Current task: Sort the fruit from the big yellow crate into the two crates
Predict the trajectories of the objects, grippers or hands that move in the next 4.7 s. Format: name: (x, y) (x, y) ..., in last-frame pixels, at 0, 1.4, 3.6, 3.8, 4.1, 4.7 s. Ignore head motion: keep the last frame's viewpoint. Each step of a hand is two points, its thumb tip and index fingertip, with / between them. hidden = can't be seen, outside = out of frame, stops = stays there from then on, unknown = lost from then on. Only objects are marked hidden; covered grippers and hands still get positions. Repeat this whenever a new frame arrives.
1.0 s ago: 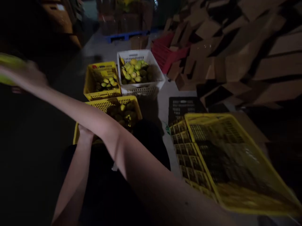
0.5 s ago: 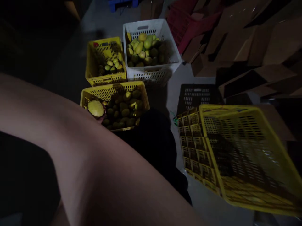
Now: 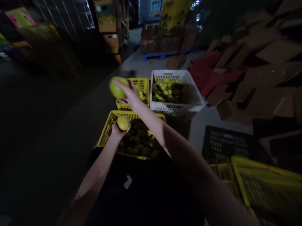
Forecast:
large green-yellow mango: hidden (135, 114) (144, 116) (145, 118) (144, 114) (145, 114)
yellow mango: (123, 123) (123, 115) (123, 113) (123, 113) (124, 113) (127, 114)
left hand: (119, 119)/(124, 115) (118, 110)/(122, 110) (118, 108)/(125, 107) (119, 110)/(127, 106) (118, 110)/(124, 106) (121, 110)/(126, 108)

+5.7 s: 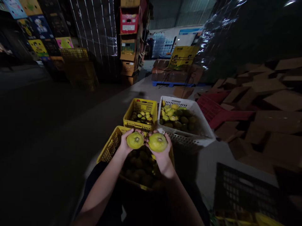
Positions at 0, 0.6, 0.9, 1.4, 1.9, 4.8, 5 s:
large green-yellow mango: (158, 142) (157, 138) (156, 137) (153, 139) (136, 145) hidden hidden
yellow mango: (135, 140) (134, 134) (137, 133) (136, 133) (125, 132) hidden hidden
left hand: (133, 128)/(137, 132) (130, 129)/(134, 125) (131, 130)/(136, 126) (130, 130)/(136, 127) (121, 128)/(125, 125) unknown
right hand: (164, 132)/(156, 133) (164, 133)/(159, 129) (164, 133)/(158, 129) (158, 135)/(156, 133) (143, 137)/(141, 139) (170, 134)/(168, 134) (172, 134)/(172, 135)

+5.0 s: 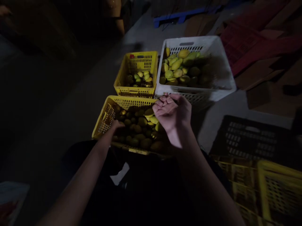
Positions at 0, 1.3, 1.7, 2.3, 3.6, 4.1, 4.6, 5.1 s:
small green mango: hidden (105, 118) (106, 114) (108, 111) (124, 117) (130, 112) (128, 112) (126, 117)
large yellow-green mango: hidden hidden hidden (142, 107) (161, 117) (148, 115) (146, 117) (140, 121)
left hand: (125, 116)/(125, 117) (100, 112)/(105, 108) (101, 110)/(104, 107) (102, 105)/(113, 109) (122, 115)/(126, 112) (133, 119)/(127, 106) (123, 111)/(126, 108) (120, 107)/(130, 112)
right hand: (171, 94)/(169, 96) (142, 131)/(149, 131) unknown

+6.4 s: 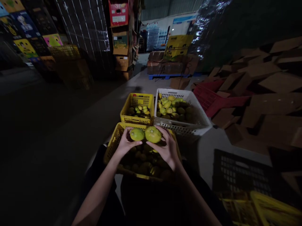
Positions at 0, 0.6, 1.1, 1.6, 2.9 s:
small green mango: (137, 134) (136, 132) (136, 136) (138, 138) (131, 145)
large yellow-green mango: (153, 134) (152, 133) (151, 139) (150, 140) (145, 152)
left hand: (142, 143)/(134, 130) (130, 132)/(131, 128) (143, 139)/(139, 132) (138, 133)/(138, 134) (129, 135)/(136, 138)
right hand: (148, 141)/(154, 126) (158, 134)/(156, 127) (147, 139)/(148, 133) (153, 133)/(148, 134) (152, 148)/(143, 144)

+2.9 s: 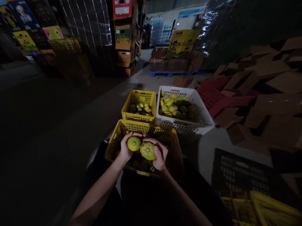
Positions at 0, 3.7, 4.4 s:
left hand: (132, 133)/(139, 136) (130, 152)/(129, 149) (133, 139)/(134, 142)
right hand: (155, 146)/(146, 142) (172, 141)/(172, 139) (179, 140)/(180, 139)

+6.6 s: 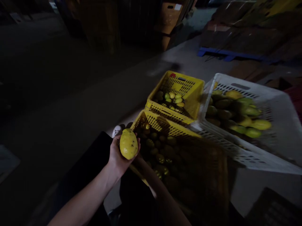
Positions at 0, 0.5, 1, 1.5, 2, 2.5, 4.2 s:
yellow mango with dark spots: (128, 144) (127, 141) (165, 165) (168, 176) (170, 178) (171, 158) (173, 180)
small yellow mango: hidden hidden (206, 185) (199, 194) (201, 194) (205, 183) hidden
left hand: (124, 137)/(130, 131) (122, 131)/(129, 124) (160, 149)/(166, 148) (161, 153)/(173, 158) (164, 154)/(177, 158) (165, 144)/(179, 144) (174, 161)/(183, 167)

